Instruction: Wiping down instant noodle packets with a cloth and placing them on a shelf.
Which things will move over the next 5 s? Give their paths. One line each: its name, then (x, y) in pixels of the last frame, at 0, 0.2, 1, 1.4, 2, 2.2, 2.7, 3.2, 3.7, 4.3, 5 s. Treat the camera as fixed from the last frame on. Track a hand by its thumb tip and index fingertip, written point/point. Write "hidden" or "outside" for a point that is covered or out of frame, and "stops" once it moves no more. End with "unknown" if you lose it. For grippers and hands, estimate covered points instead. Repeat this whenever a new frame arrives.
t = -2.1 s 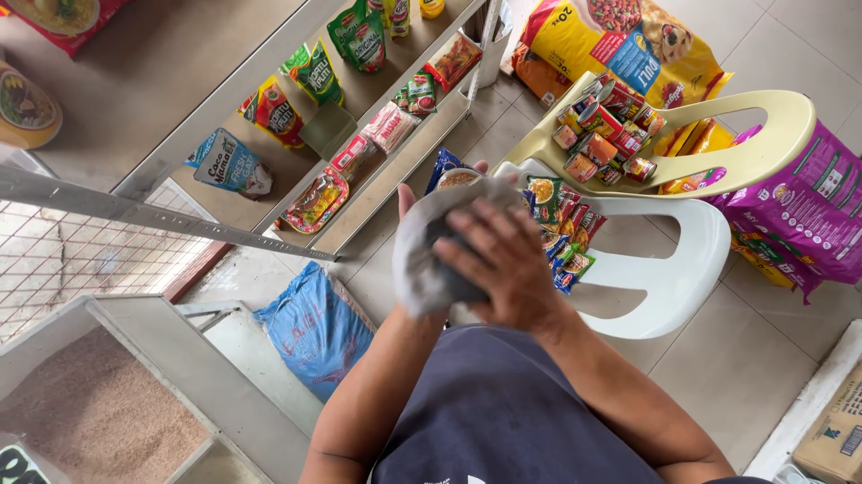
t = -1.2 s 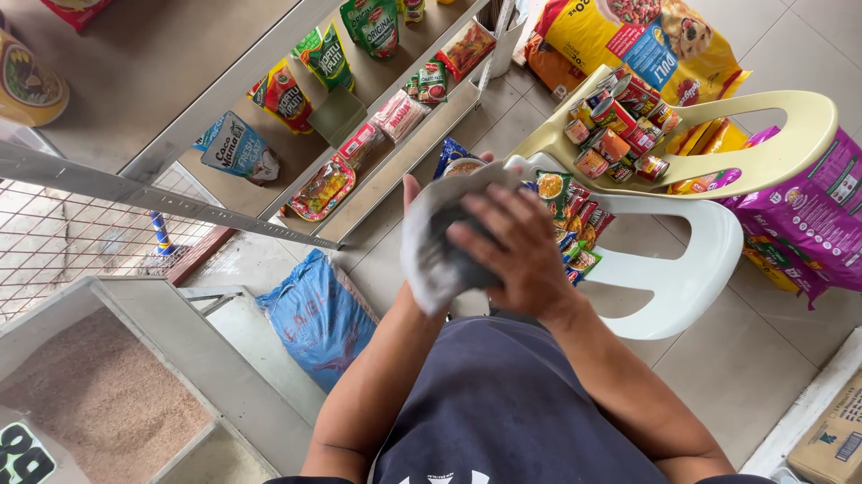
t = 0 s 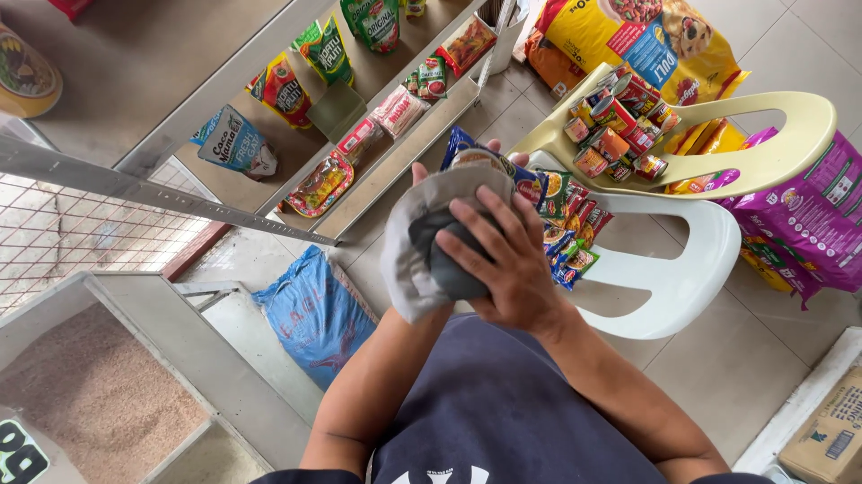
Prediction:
grey cleaning cloth: (442, 242) (495, 187) (510, 192) (504, 188) (577, 105) (529, 168) (528, 169) (528, 141) (525, 133) (469, 192) (452, 148)
blue instant noodle packet: (478, 161) (442, 190) (488, 137) (522, 108) (520, 148) (534, 85) (527, 84) (493, 87) (472, 145) (430, 114) (417, 204)
left hand: (412, 169)/(490, 153) (402, 171)/(483, 153) (437, 156)/(522, 147) (461, 128)/(548, 115) (463, 124)/(544, 96) (477, 117)/(559, 86) (464, 115)/(545, 85) (450, 135)/(521, 97) (429, 143)/(508, 98) (386, 168)/(458, 114) (348, 215)/(411, 149)
right hand: (468, 270)/(456, 219) (501, 236)/(501, 183) (522, 232)/(525, 176) (529, 218)/(520, 170) (591, 149)/(588, 94) (566, 191)/(554, 138) (555, 187)/(538, 151) (554, 169)/(539, 126) (554, 162)/(534, 124) (512, 206)/(485, 161) (486, 187)/(462, 136)

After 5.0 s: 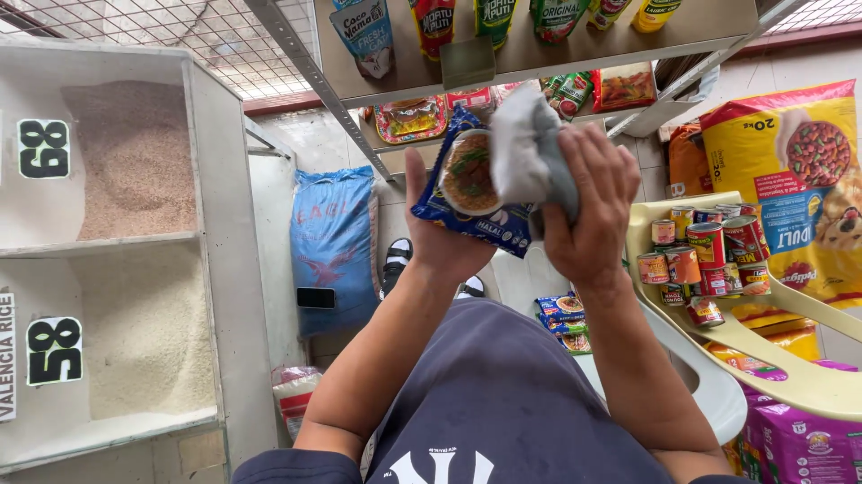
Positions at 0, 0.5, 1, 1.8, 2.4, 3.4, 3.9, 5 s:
grey cleaning cloth: (529, 155) (511, 161) (548, 131) (483, 180) (417, 232) (419, 262) (419, 282) (437, 285)
blue instant noodle packet: (469, 181) (453, 189) (527, 212) (458, 235) (504, 173) (496, 183) (488, 183) (513, 181)
left hand: (408, 151)/(496, 133) (408, 158)/(482, 143) (526, 220)/(494, 139) (439, 190)/(483, 179) (384, 175)/(468, 158) (436, 199)/(471, 179) (426, 180)/(463, 169) (443, 175)/(493, 159)
right hand: (534, 207)/(545, 150) (513, 216)/(520, 162) (553, 205)/(522, 174) (502, 225)/(520, 166) (446, 265)/(440, 216) (452, 288)/(433, 249) (458, 307)/(444, 259) (485, 303)/(465, 265)

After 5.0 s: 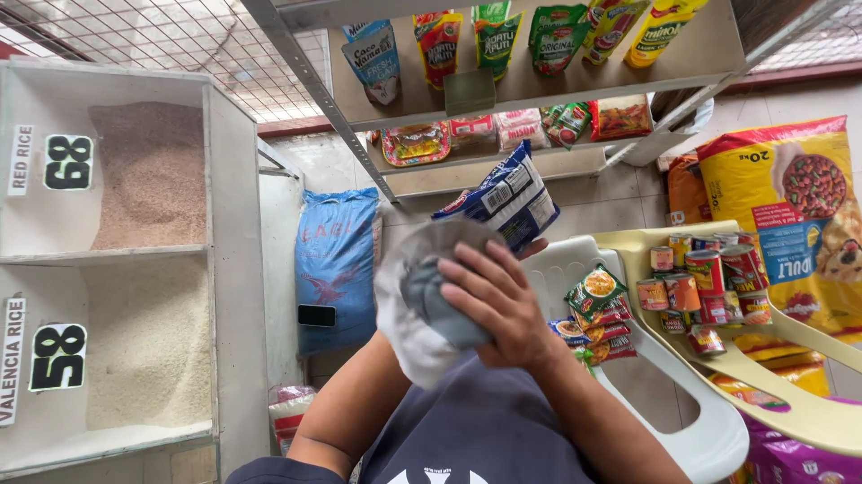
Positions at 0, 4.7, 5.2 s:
grey cleaning cloth: (431, 298) (495, 447) hidden
blue instant noodle packet: (567, 329) (567, 329) (549, 308)
left hand: (440, 192)/(488, 178) (525, 314)/(518, 319) (535, 321)/(531, 321)
right hand: (478, 316)/(458, 278) (499, 459)/(504, 452) unknown

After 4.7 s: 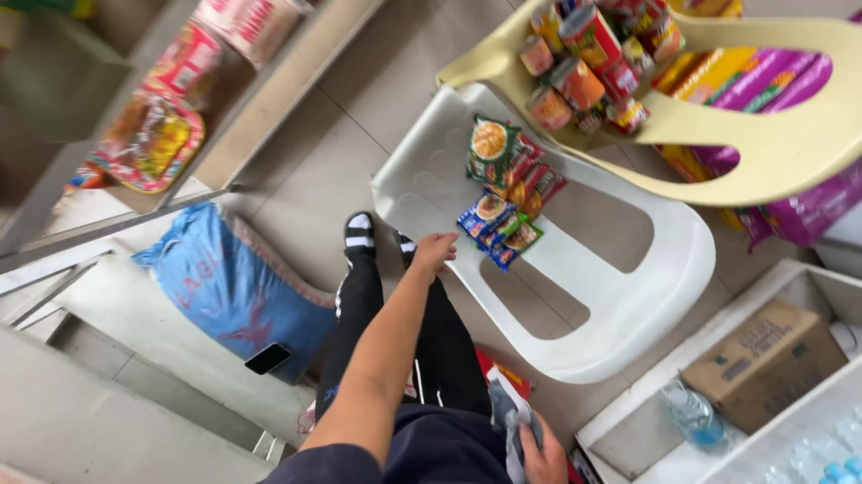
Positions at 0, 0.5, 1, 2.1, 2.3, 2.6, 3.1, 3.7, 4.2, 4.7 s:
grey cleaning cloth: (513, 423) hidden hidden outside outside outside outside outside outside outside
blue instant noodle packet: (483, 215) (480, 211) (446, 233) outside (91, 384) (42, 449) (20, 451) outside outside (160, 469)
left hand: (459, 242)/(457, 248) (476, 229)/(473, 231) (441, 268)/(440, 256) (82, 476)/(122, 422) (57, 467)/(87, 419) outside outside/(10, 464) outside outside (63, 441)/(89, 398)

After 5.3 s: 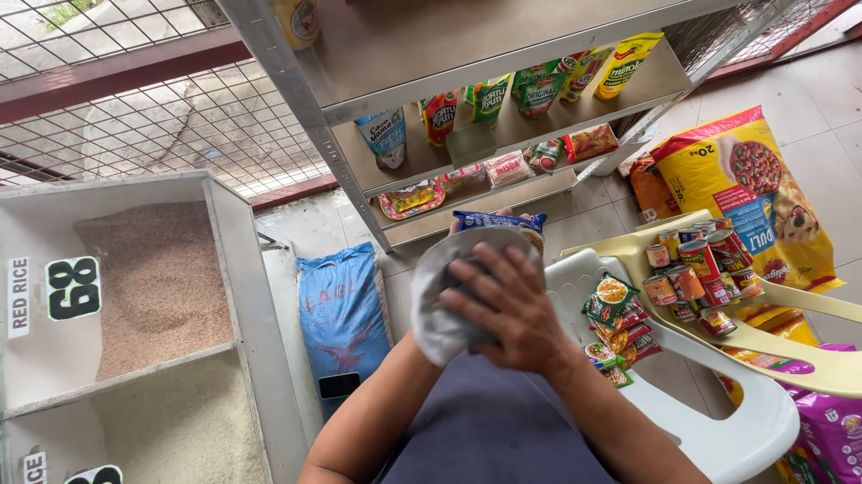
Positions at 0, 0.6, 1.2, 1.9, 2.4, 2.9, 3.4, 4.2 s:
grey cleaning cloth: (461, 293) (514, 242) (468, 291) (534, 257) (597, 245) (592, 262) (592, 255) (592, 241)
blue instant noodle packet: (501, 227) (473, 258) (500, 223) (528, 206) (538, 243) (530, 227) (533, 233) (542, 265)
left hand: (453, 222)/(503, 216) (451, 224)/(500, 221) (457, 219)/(508, 225) (480, 228)/(527, 216) (509, 236)/(563, 220) (517, 236)/(563, 227) (512, 238)/(550, 225) (513, 232)/(562, 217)
right hand: (465, 331)/(451, 284) (512, 277)/(513, 229) (481, 322)/(464, 282) (536, 295)/(525, 250) (603, 273)/(605, 225) (593, 294)/(589, 252) (602, 290)/(598, 240) (592, 268)/(582, 224)

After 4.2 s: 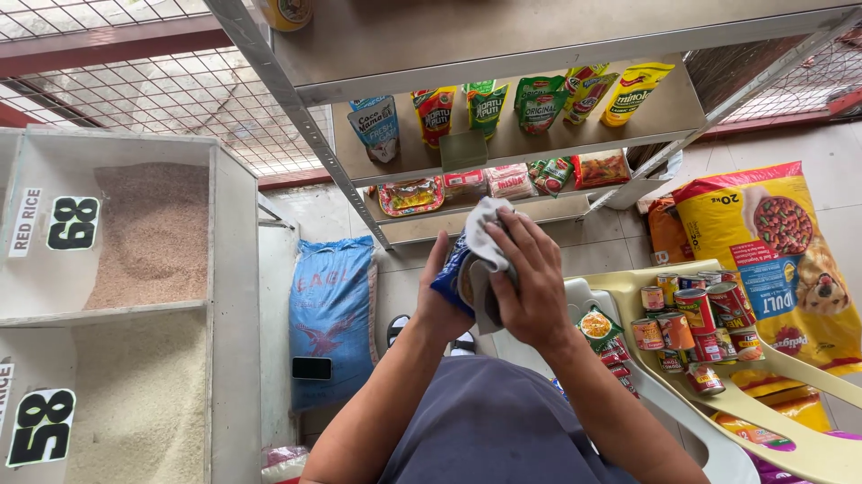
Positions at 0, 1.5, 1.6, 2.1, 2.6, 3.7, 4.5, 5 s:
grey cleaning cloth: (490, 253) (445, 309) (458, 276) (494, 249) (482, 256) (473, 268) (504, 277) (530, 262)
blue instant noodle packet: (461, 273) (480, 235) (481, 213) (454, 274) (447, 287) (513, 218) (472, 271) (485, 263)
left hand: (437, 235)/(489, 229) (419, 229)/(484, 244) (420, 231)/(483, 230) (423, 231)/(486, 229) (436, 234)/(487, 230) (437, 229)/(491, 227) (449, 224)/(503, 235) (446, 211)/(511, 221)
right hand: (486, 280)/(483, 234) (443, 347)/(432, 294) (459, 310)/(465, 250) (492, 274)/(505, 217) (480, 288)/(494, 225) (468, 302)/(457, 254) (511, 299)/(489, 267) (537, 277)/(516, 250)

